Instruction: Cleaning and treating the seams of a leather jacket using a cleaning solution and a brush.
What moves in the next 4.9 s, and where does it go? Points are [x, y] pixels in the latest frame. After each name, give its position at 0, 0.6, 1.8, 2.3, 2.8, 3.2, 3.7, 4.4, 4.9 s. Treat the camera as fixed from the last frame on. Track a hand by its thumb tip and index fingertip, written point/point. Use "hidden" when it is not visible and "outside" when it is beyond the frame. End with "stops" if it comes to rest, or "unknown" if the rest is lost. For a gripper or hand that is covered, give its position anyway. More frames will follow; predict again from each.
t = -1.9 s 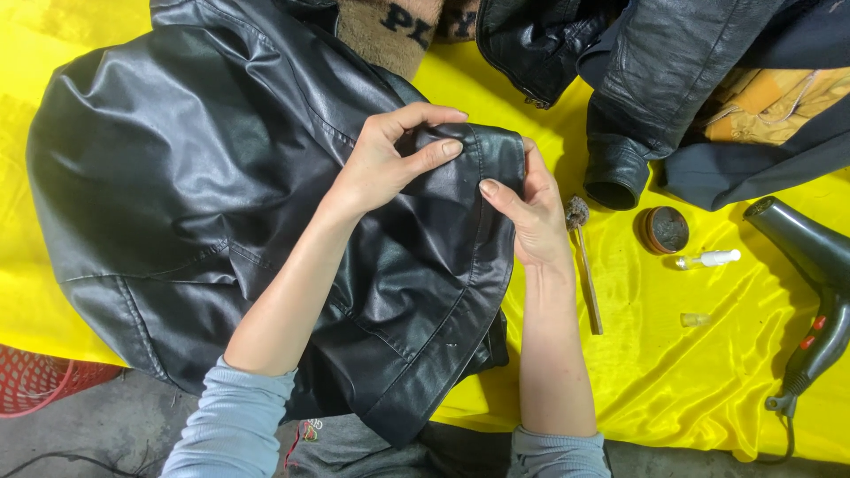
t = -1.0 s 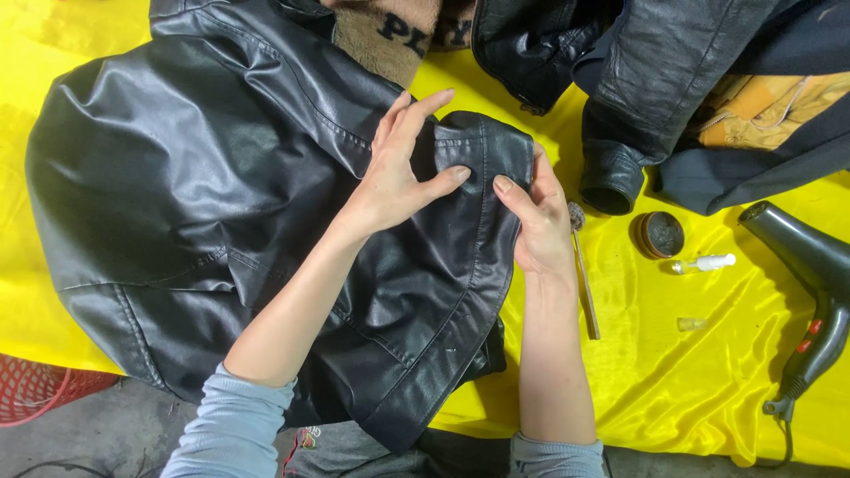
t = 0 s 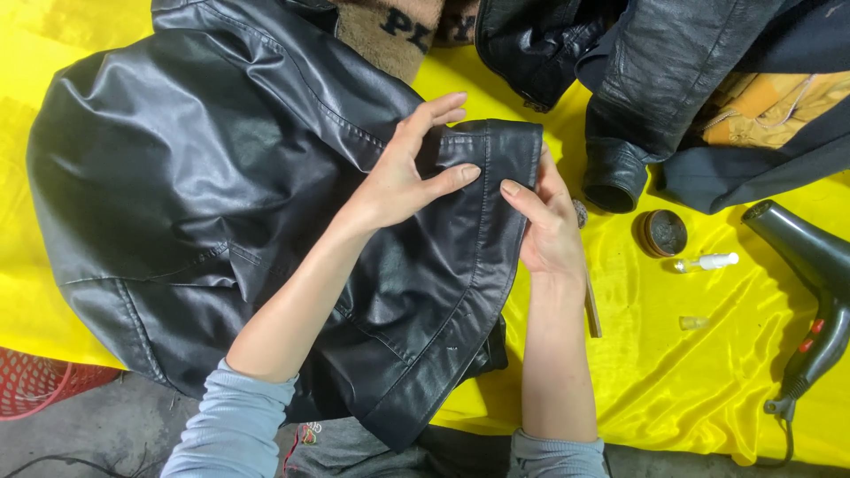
black leather jacket: [279, 212] [310, 227] [310, 194] [329, 186] [350, 178] [303, 203] [305, 210] [291, 213] [279, 208]
left hand: [474, 173]/[465, 99] [396, 104]/[402, 52] unknown
right hand: [503, 184]/[511, 140] [545, 177]/[558, 135] [598, 124]/[602, 110] unknown

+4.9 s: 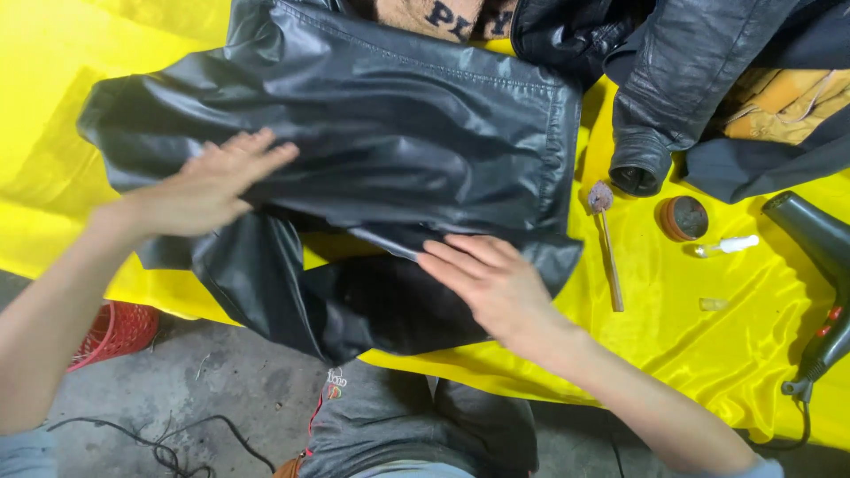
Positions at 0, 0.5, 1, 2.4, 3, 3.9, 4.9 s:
black leather jacket: [339, 173] [339, 203] [341, 183] [329, 189] [326, 192] [327, 189] [327, 184]
small spray bottle with white nozzle: [726, 246] [726, 246] [726, 246] [726, 246] [726, 246] [758, 244] [527, 155]
left hand: [247, 211]/[290, 150] [352, 181]/[363, 124] [486, 306]/[507, 228] [481, 188]/[472, 144] [479, 184]/[472, 143] [480, 179]/[472, 137] [498, 177]/[471, 112]
right hand: [457, 282]/[425, 258] [495, 235]/[474, 202] [479, 270]/[495, 233] [483, 165]/[507, 140] [629, 256]/[646, 249] [743, 233]/[807, 233] [514, 160]/[548, 120]

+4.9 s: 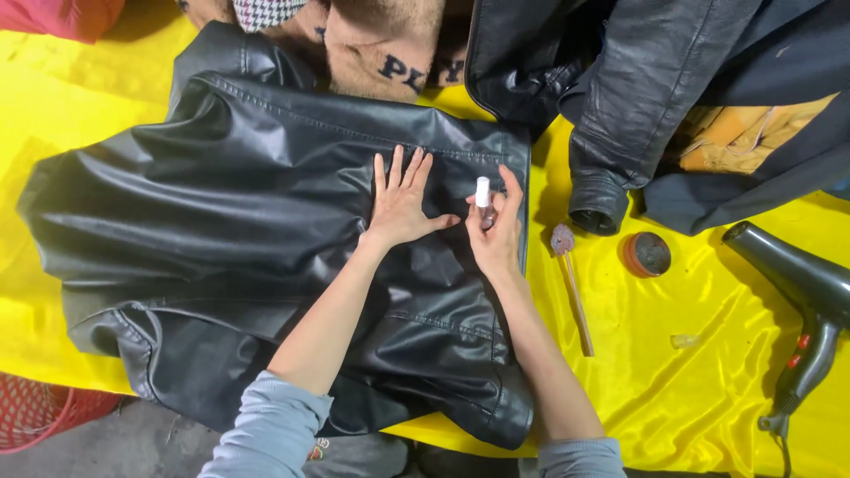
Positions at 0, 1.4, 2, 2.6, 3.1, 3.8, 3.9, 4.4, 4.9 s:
small spray bottle with white nozzle: [485, 202] [452, 196] [503, 213] [474, 186] [472, 184] [452, 200] [463, 197] [469, 210] [472, 186]
left hand: [460, 222]/[429, 158] [431, 197]/[427, 152] [430, 197]/[427, 147] [431, 197]/[428, 146] [431, 200]/[420, 147] [421, 196]/[416, 145] stops
right hand: [473, 206]/[502, 168] [443, 205]/[446, 177] [494, 226]/[490, 200] [464, 191]/[470, 165] [460, 188]/[466, 160] [440, 207]/[442, 184] [450, 206]/[454, 180] [458, 220]/[466, 197] [459, 193]/[468, 170]

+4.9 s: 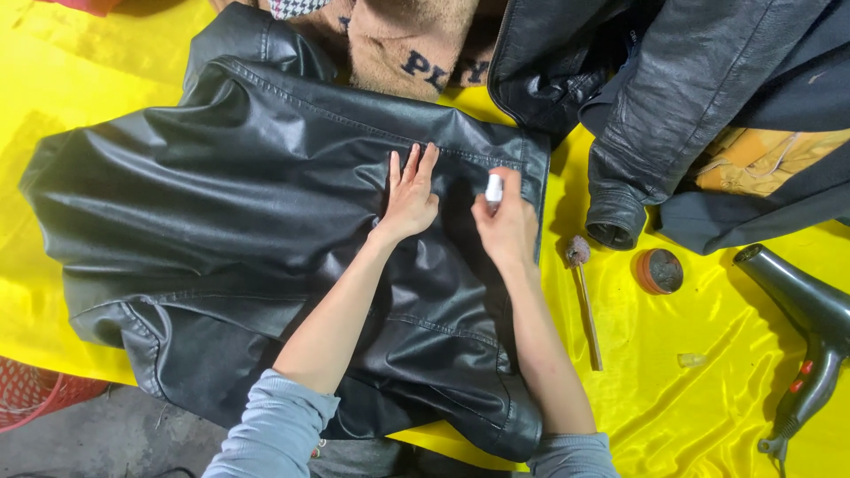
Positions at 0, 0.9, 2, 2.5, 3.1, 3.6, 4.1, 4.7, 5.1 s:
small spray bottle with white nozzle: [493, 194] [485, 194] [499, 197] [519, 193] [488, 201] [525, 207] [476, 206] [481, 196] [479, 194]
left hand: [431, 197]/[438, 147] [431, 197]/[440, 148] [431, 199]/[442, 149] [431, 198]/[442, 149] [453, 201]/[444, 151] [468, 232]/[448, 152] stops
right hand: [479, 200]/[489, 177] [471, 198]/[483, 166] [486, 203]/[493, 182] [507, 197]/[519, 175] [471, 209]/[476, 186] [506, 217]/[513, 195] [461, 216]/[468, 191] [464, 199]/[477, 169] [461, 198]/[476, 164]

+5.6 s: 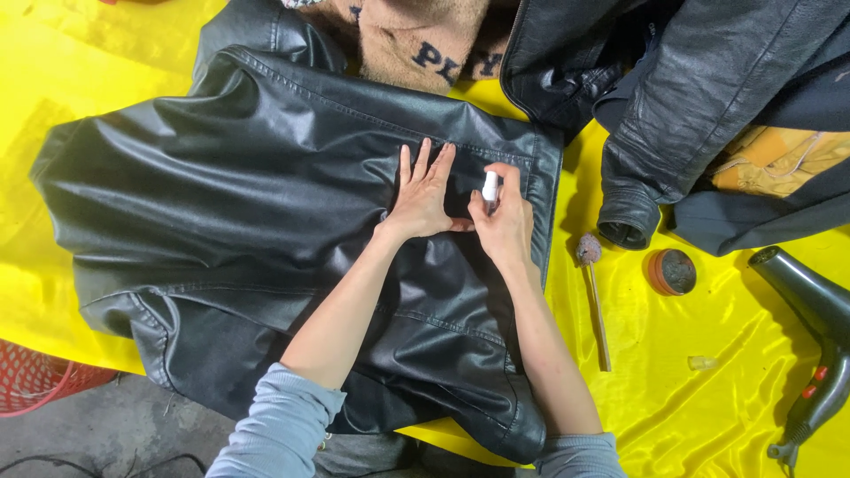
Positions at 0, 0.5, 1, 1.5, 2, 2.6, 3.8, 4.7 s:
small spray bottle with white nozzle: [490, 191] [514, 186] [519, 190] [476, 202] [510, 218] [501, 214] [495, 185] [504, 203]
left hand: [473, 234]/[454, 149] [478, 232]/[453, 149] [476, 231]/[453, 149] [466, 231]/[453, 150] [474, 230]/[453, 148] [464, 214]/[455, 147] stops
right hand: [473, 193]/[489, 167] [499, 186]/[516, 165] [502, 192]/[519, 172] [461, 206]/[468, 185] [494, 220]/[508, 200] [487, 213]/[499, 193] [480, 185]/[494, 161] [490, 215]/[496, 192]

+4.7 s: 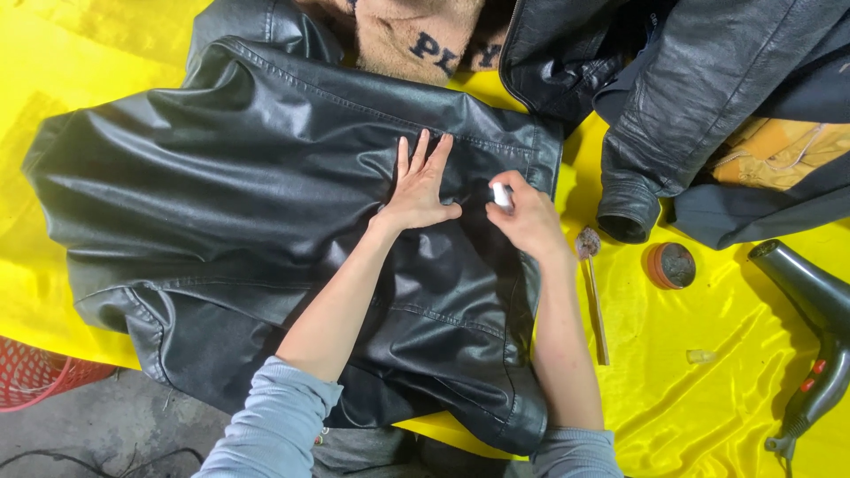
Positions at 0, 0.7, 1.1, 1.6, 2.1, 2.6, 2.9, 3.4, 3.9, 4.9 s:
small spray bottle with white nozzle: [502, 197] [512, 181] [486, 188] [517, 196] [711, 310] [703, 331] [719, 342] [714, 345] stops
wooden-handled brush: [595, 296] [595, 296] [595, 296] [595, 296] [595, 296] [595, 296] [595, 296] [595, 296] [595, 296] [661, 306]
right hand: [488, 209]/[493, 186] [493, 184]/[506, 160] [467, 193]/[478, 168] [499, 194]/[521, 173] [695, 295]/[725, 294] [677, 323]/[729, 296] [691, 340]/[747, 301] [685, 341]/[748, 299] [672, 325]/[680, 311] [663, 314]/[660, 314]

